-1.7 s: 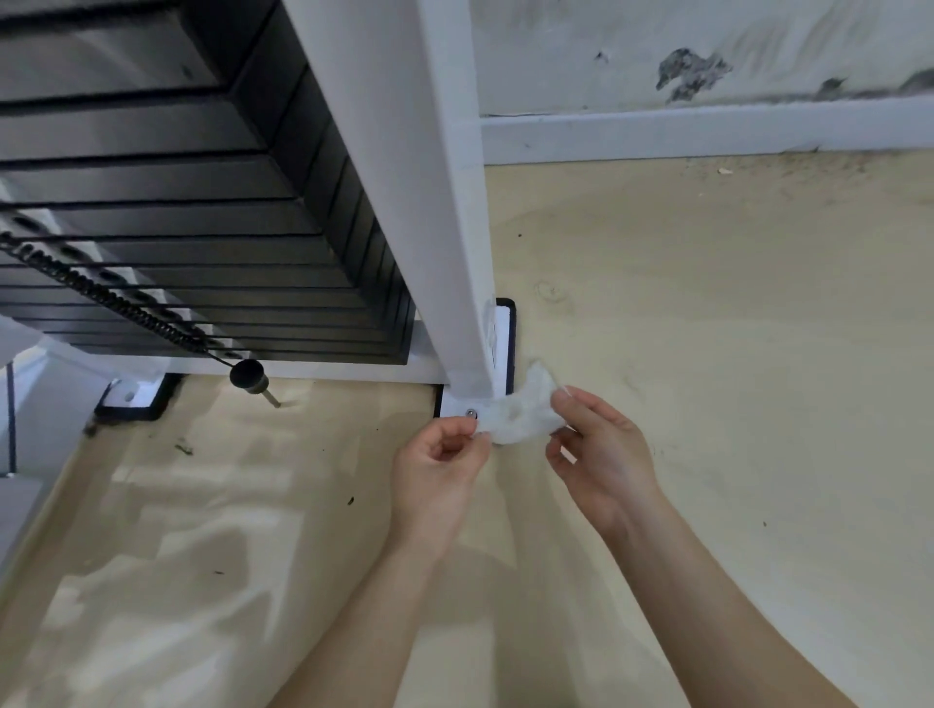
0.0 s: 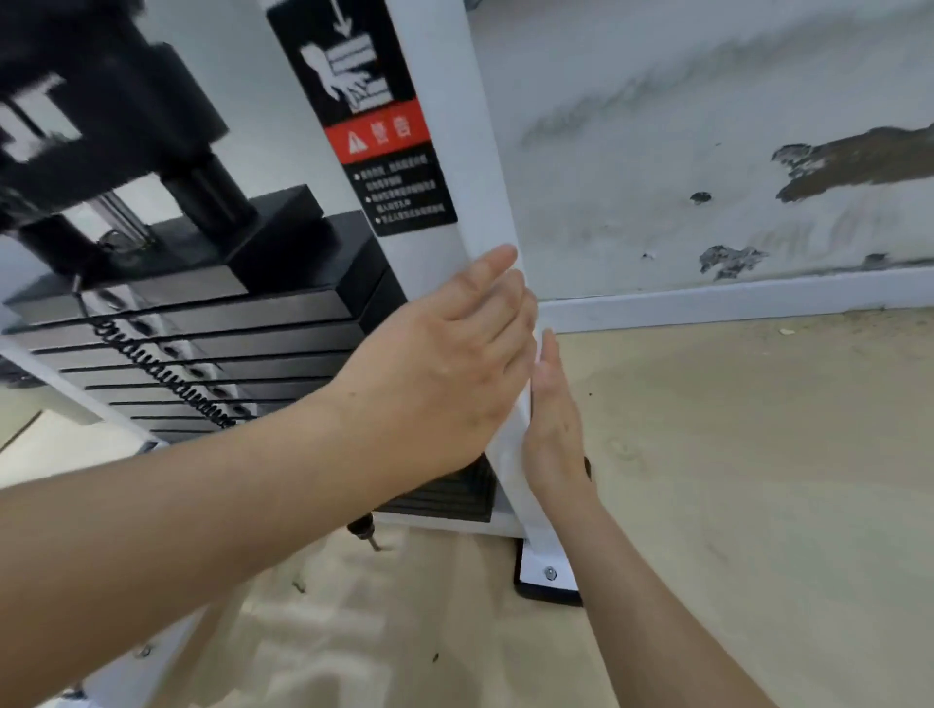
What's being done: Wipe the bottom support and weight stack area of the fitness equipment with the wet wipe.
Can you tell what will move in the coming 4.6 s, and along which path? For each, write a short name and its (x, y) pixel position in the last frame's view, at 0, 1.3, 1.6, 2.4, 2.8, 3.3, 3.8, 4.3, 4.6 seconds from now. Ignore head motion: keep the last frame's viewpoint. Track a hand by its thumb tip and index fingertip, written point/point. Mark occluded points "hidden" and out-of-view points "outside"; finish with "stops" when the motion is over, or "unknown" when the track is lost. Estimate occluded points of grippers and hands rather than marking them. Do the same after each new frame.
white wet wipe: hidden hidden (444, 290) hidden hidden hidden (341, 140) outside hidden
left hand: (498, 374)/(501, 313) (377, 335)/(383, 347) (462, 378)/(419, 313) (331, 215)/outside (255, 132)/(227, 10) outside (378, 179)/(380, 147) outside unknown
right hand: (528, 360)/(538, 321) (394, 120)/(414, 140) (428, 94)/(395, 205) (257, 13)/outside outside outside outside unknown

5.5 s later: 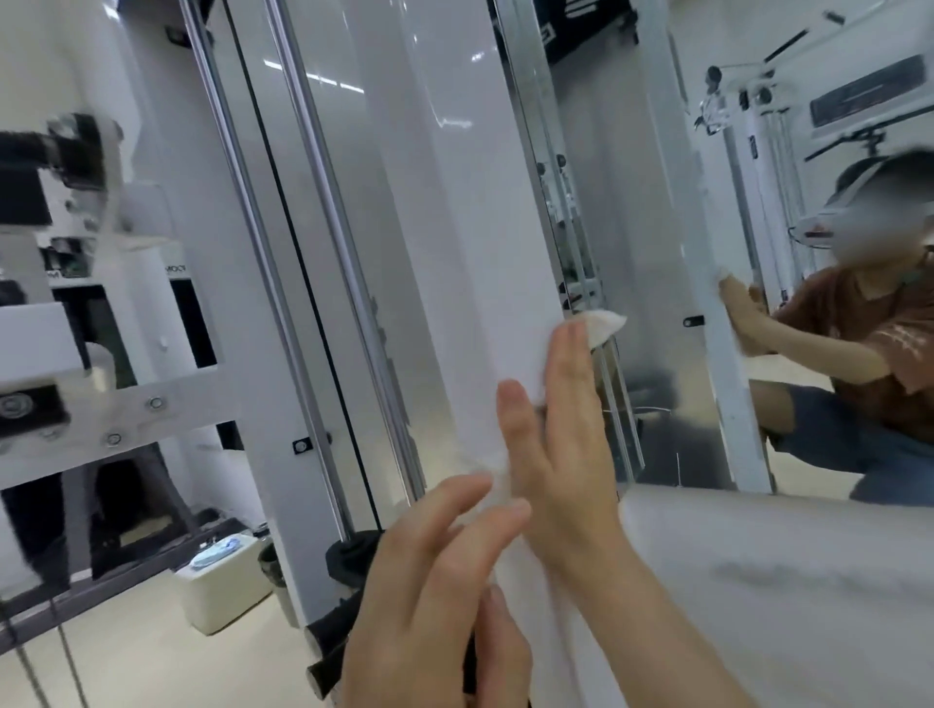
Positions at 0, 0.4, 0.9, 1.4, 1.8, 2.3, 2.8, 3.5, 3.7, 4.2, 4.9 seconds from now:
white wet wipe: (598, 327) (428, 271) (378, 224) (427, 308) (503, 434) (530, 432) hidden hidden hidden (345, 18) outside
left hand: (494, 597)/(549, 517) (443, 572)/(501, 532) (406, 568)/(455, 538) (440, 305)/(443, 287) (537, 430)/(516, 451) (573, 435)/(462, 395) (460, 472)/(446, 411) (441, 362)/(430, 284) (416, 238)/(415, 162) (369, 20)/(335, 1) outside
right hand: (498, 385)/(558, 308) (442, 390)/(426, 308) (431, 347)/(435, 307) (468, 402)/(435, 345) (557, 444)/(538, 404) (529, 414)/(554, 363) (472, 452)/(555, 378) (438, 282)/(528, 225) (389, 116)/(465, 37) (381, 13)/outside outside

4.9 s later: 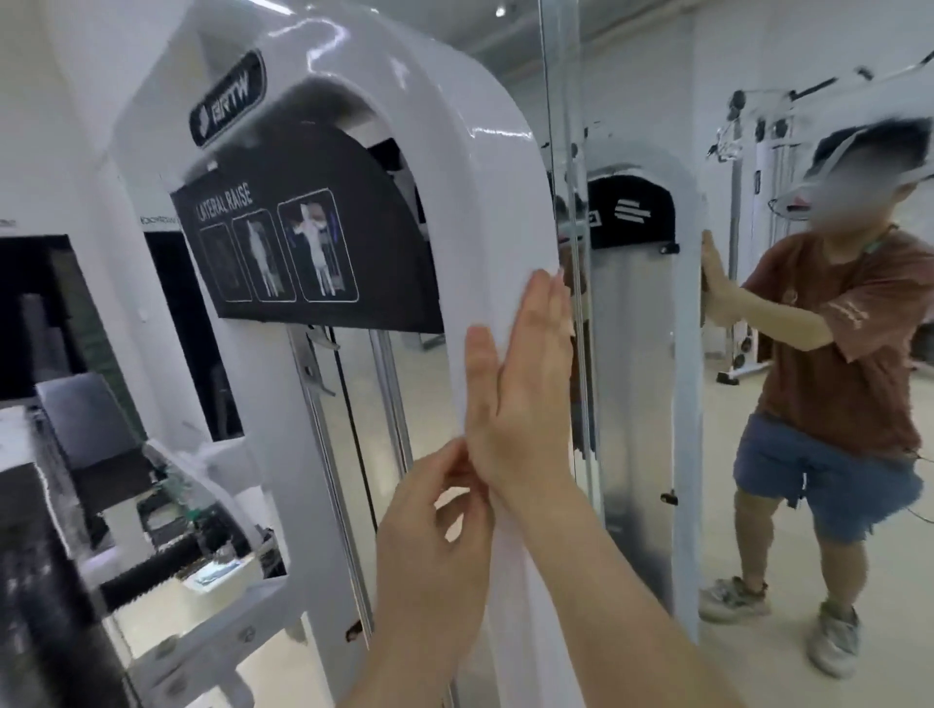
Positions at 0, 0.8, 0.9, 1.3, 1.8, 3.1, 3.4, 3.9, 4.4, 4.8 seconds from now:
white wet wipe: (450, 496) (385, 244) (361, 245) (365, 228) (303, 231) (238, 195) (190, 165) (222, 258) (201, 252) (174, 183)
left hand: (477, 492)/(492, 454) (383, 292)/(395, 255) (370, 286)/(370, 235) (308, 264)/(296, 207) (274, 195)/(265, 196) (224, 250)/(200, 211) (205, 236)/(170, 192) (222, 278)/(184, 209) (213, 294)/(184, 234) (212, 319)/(193, 261)
right hand: (489, 344)/(551, 293) (397, 252)/(413, 157) (386, 259)/(382, 174) (363, 296)/(345, 239) (275, 189)/(279, 122) (239, 219)/(245, 207) (199, 219)/(192, 159) (235, 298)/(217, 252) (208, 283)/(207, 253) (183, 226)/(180, 186)

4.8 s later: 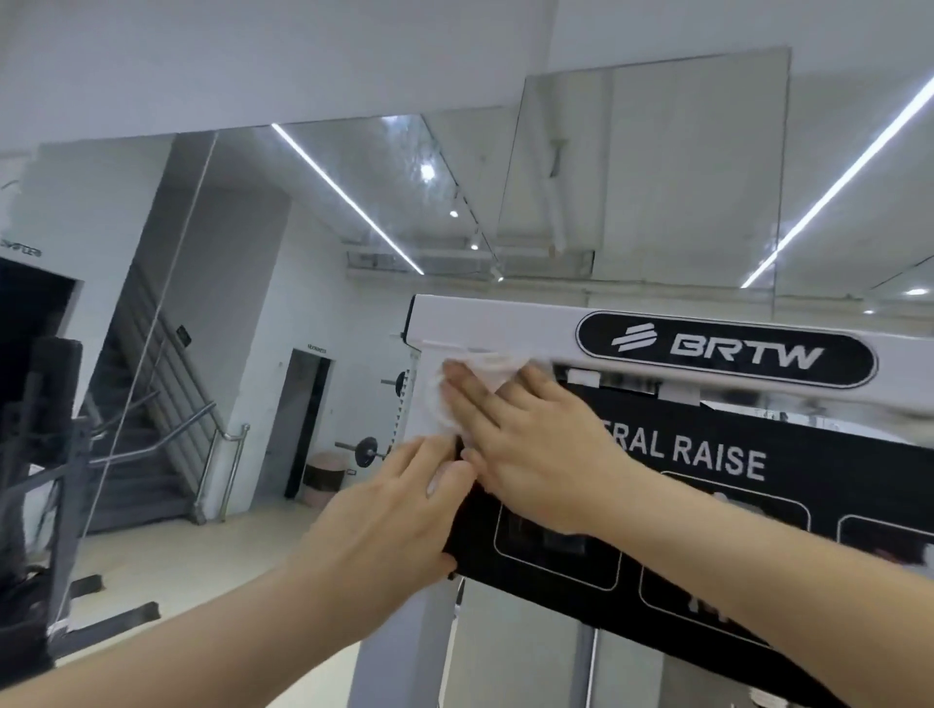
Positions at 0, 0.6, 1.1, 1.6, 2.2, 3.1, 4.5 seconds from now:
white wet wipe: (474, 375) (697, 307) (864, 299) (815, 316) outside outside outside
left hand: (454, 608)/(457, 496) (482, 602)/(517, 464) (550, 615)/(587, 462) (607, 601)/(662, 438) (838, 583)/outside (844, 584)/outside outside
right hand: (470, 440)/(463, 376) (647, 365)/(665, 301) (782, 346)/(798, 290) (778, 397)/(777, 322) outside outside outside

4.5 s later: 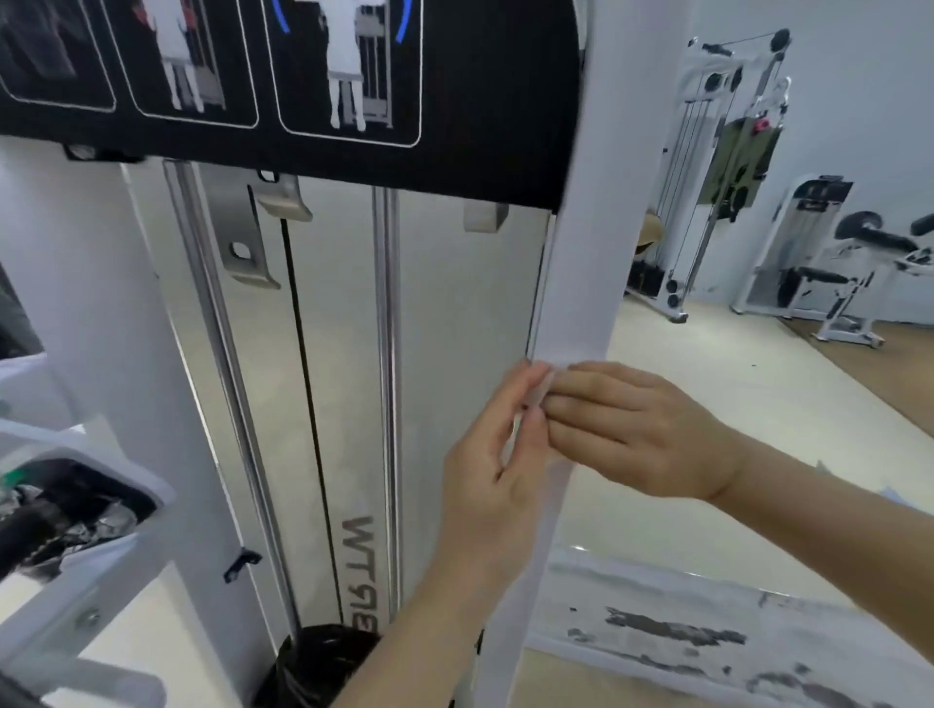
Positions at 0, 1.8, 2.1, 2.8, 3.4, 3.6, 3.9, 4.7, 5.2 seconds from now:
white wet wipe: (537, 391) (473, 603) (468, 695) outside outside outside outside outside outside
right hand: (550, 412)/(541, 411) (485, 642)/(488, 634) outside/(482, 705) outside outside outside outside outside outside

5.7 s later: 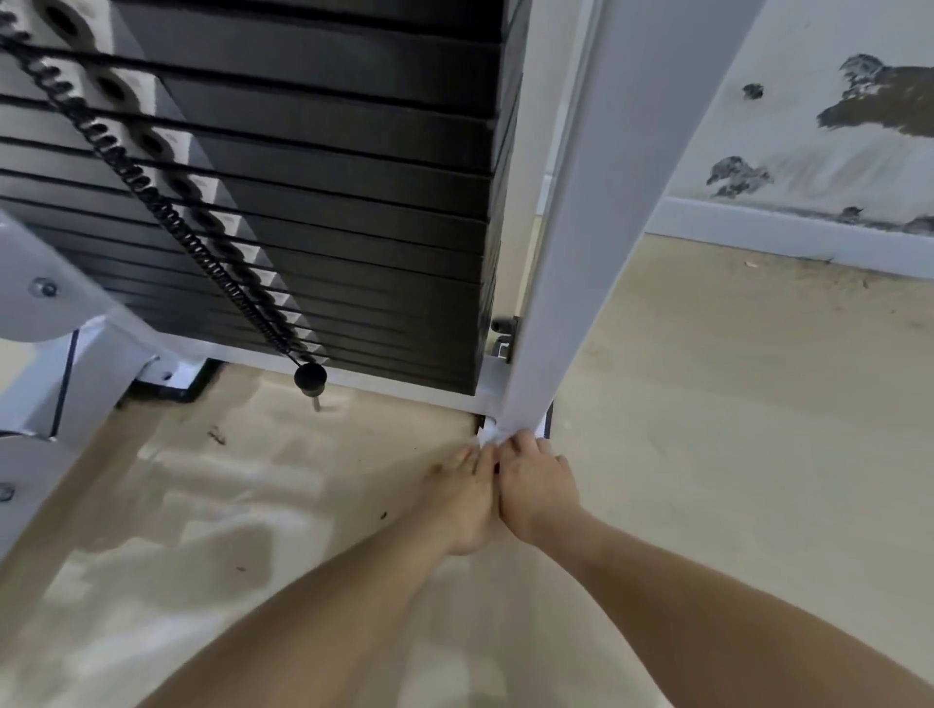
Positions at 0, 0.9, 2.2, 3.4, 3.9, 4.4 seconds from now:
white wet wipe: (493, 434) (506, 434) (377, 406) (39, 295) (58, 267) (74, 285)
left hand: (486, 499)/(493, 431) (463, 507)/(520, 447) (396, 459)/(392, 403) outside/(6, 284) (35, 256)/(37, 272) (12, 324)/(32, 299)
right hand: (504, 475)/(502, 441) (535, 470)/(522, 472) (395, 440)/(388, 398) (95, 382)/(63, 345) (37, 347)/(37, 269) (62, 358)/(47, 299)

